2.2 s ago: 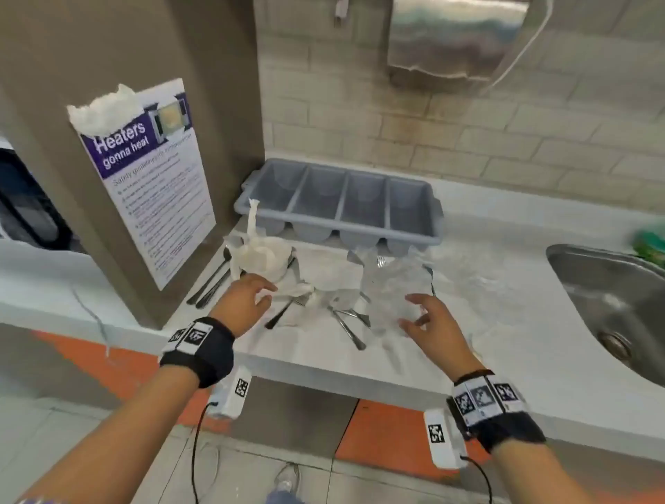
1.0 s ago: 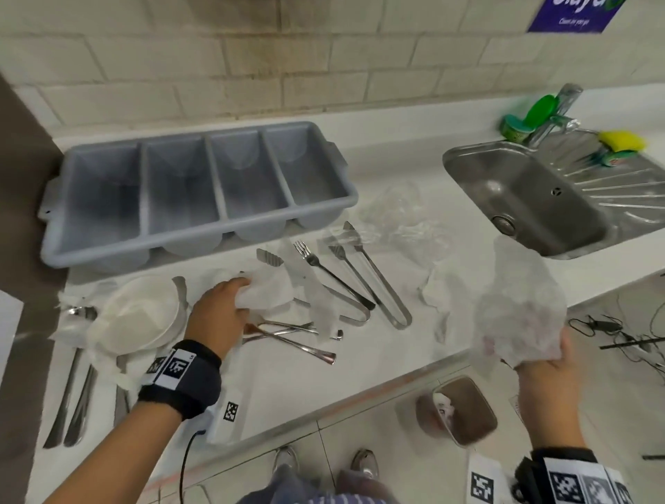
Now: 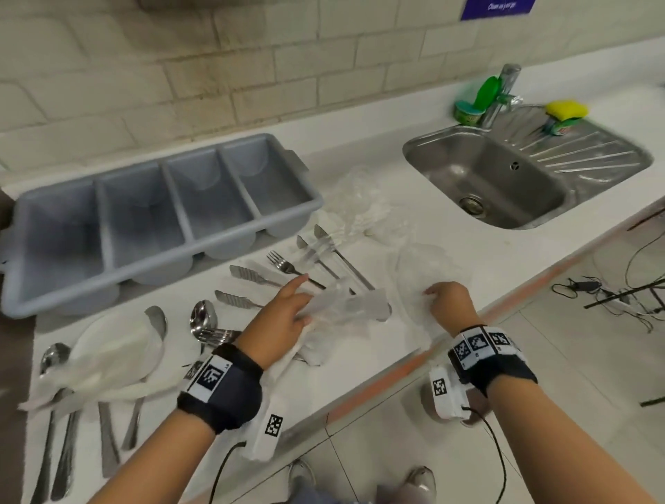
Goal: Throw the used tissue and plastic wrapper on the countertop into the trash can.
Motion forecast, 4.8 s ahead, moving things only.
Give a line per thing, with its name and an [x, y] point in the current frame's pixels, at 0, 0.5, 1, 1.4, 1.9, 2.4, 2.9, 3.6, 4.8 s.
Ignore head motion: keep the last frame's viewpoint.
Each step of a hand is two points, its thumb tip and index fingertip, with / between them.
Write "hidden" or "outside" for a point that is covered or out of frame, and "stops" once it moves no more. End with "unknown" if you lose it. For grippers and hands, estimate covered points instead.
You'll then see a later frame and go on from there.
white tissue: [338, 312] [324, 305] [327, 291] [536, 276] [529, 369] [485, 389] [477, 384] [467, 403] hidden
clear plastic wrapper: [424, 279] [513, 293] [500, 301] [554, 310] [581, 410] [544, 426] [493, 405] [454, 394] [454, 394]
long twisted tissue strip: [125, 393] [125, 393] [125, 393] [282, 377] [387, 367] hidden hidden hidden hidden
left hand: [308, 312]/[316, 300] [306, 311]/[304, 286] [309, 301]/[299, 302] [496, 282]/[516, 287] [515, 367]/[513, 368] [489, 402]/[466, 389] [437, 395]/[447, 397] [378, 422]/[380, 428] unknown
right hand: [443, 299]/[426, 294] [534, 335]/[531, 328] [523, 330]/[528, 322] [576, 336]/[572, 324] [587, 418]/[587, 408] [547, 428]/[551, 425] [511, 410]/[513, 405] [460, 413]/[464, 428] unknown

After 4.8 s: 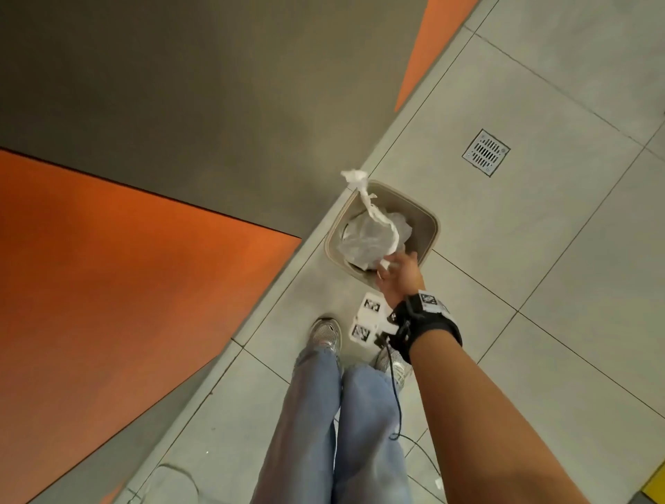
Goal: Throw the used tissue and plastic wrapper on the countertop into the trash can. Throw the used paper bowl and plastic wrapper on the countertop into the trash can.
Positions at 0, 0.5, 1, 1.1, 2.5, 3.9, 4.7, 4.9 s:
white paper bowl: hidden hidden hidden hidden hidden hidden [414, 292] [413, 250]
clear plastic wrapper with long strip: hidden hidden hidden hidden hidden hidden outside [636, 317]

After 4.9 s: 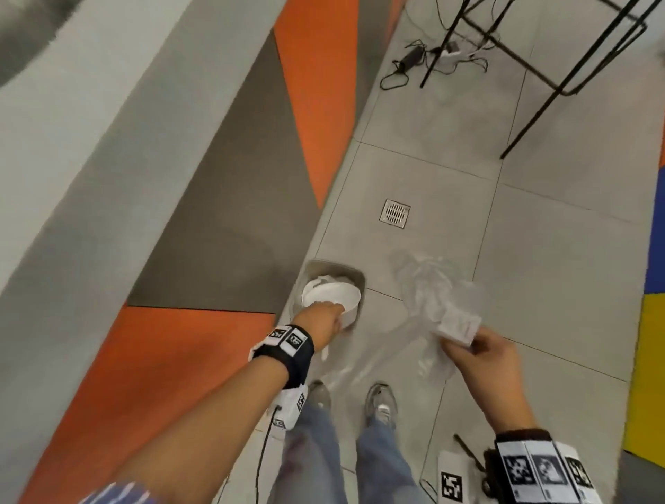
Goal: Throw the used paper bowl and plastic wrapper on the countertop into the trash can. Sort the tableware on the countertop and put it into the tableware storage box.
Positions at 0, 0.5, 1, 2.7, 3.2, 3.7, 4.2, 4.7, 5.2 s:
clear plastic wrapper with long strip: [434, 301] [408, 315] hidden hidden hidden hidden hidden hidden hidden
left hand: [337, 319]/[339, 313] [339, 299]/[331, 289] unknown
right hand: [439, 340]/[441, 329] [415, 346]/[410, 335] unknown

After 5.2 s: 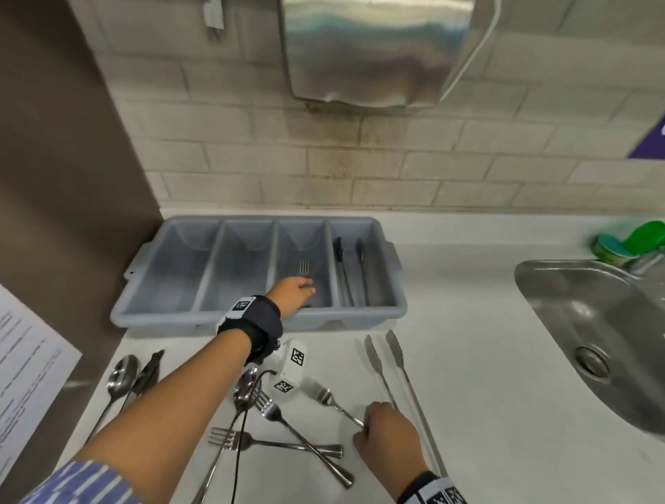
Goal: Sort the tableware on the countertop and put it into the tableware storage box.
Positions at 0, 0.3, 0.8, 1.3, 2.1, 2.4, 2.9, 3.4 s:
plain metal tongs: [400, 390] [400, 390] [400, 390] [399, 390] [397, 389] [400, 394] [364, 247] [350, 256]
metal fork: [341, 408] [333, 389] [303, 274] stops
metal fork: [275, 445] [275, 445] [275, 445] [269, 436] [301, 275] [302, 292] [299, 279] [299, 279]
left hand: [314, 289]/[313, 281] [243, 368]/[258, 365] [231, 442]/[218, 433] [220, 407]/[223, 413] [301, 253]/[311, 255] [309, 285]/[310, 279] [229, 394]/[249, 387] [216, 457]/[211, 445]
right hand: [363, 430]/[364, 425] [361, 406]/[362, 414] [306, 283]/[309, 284] [321, 318]/[316, 298] [400, 437]/[416, 395] [417, 458]/[407, 428] [369, 272]/[371, 259] [338, 282]/[346, 267]

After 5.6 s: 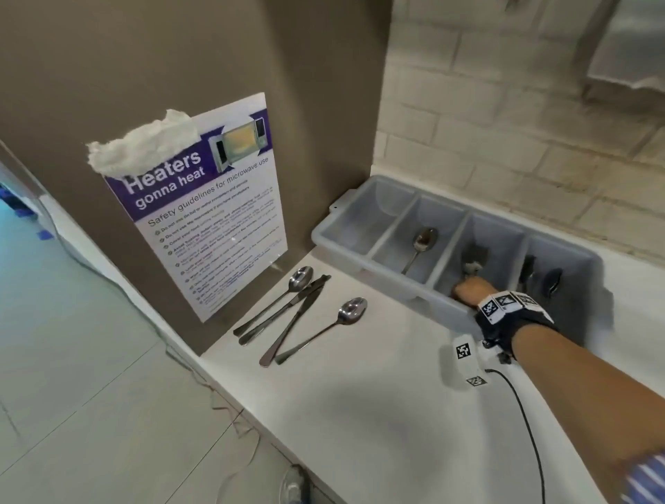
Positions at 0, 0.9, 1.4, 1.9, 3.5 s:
metal spoon: [323, 329] hidden hidden [411, 242] [413, 238]
metal spoon: [274, 299] [274, 299] [274, 299] [274, 299] [412, 232]
metal table knife: [292, 324] [292, 324] [292, 324] [292, 324] [366, 334]

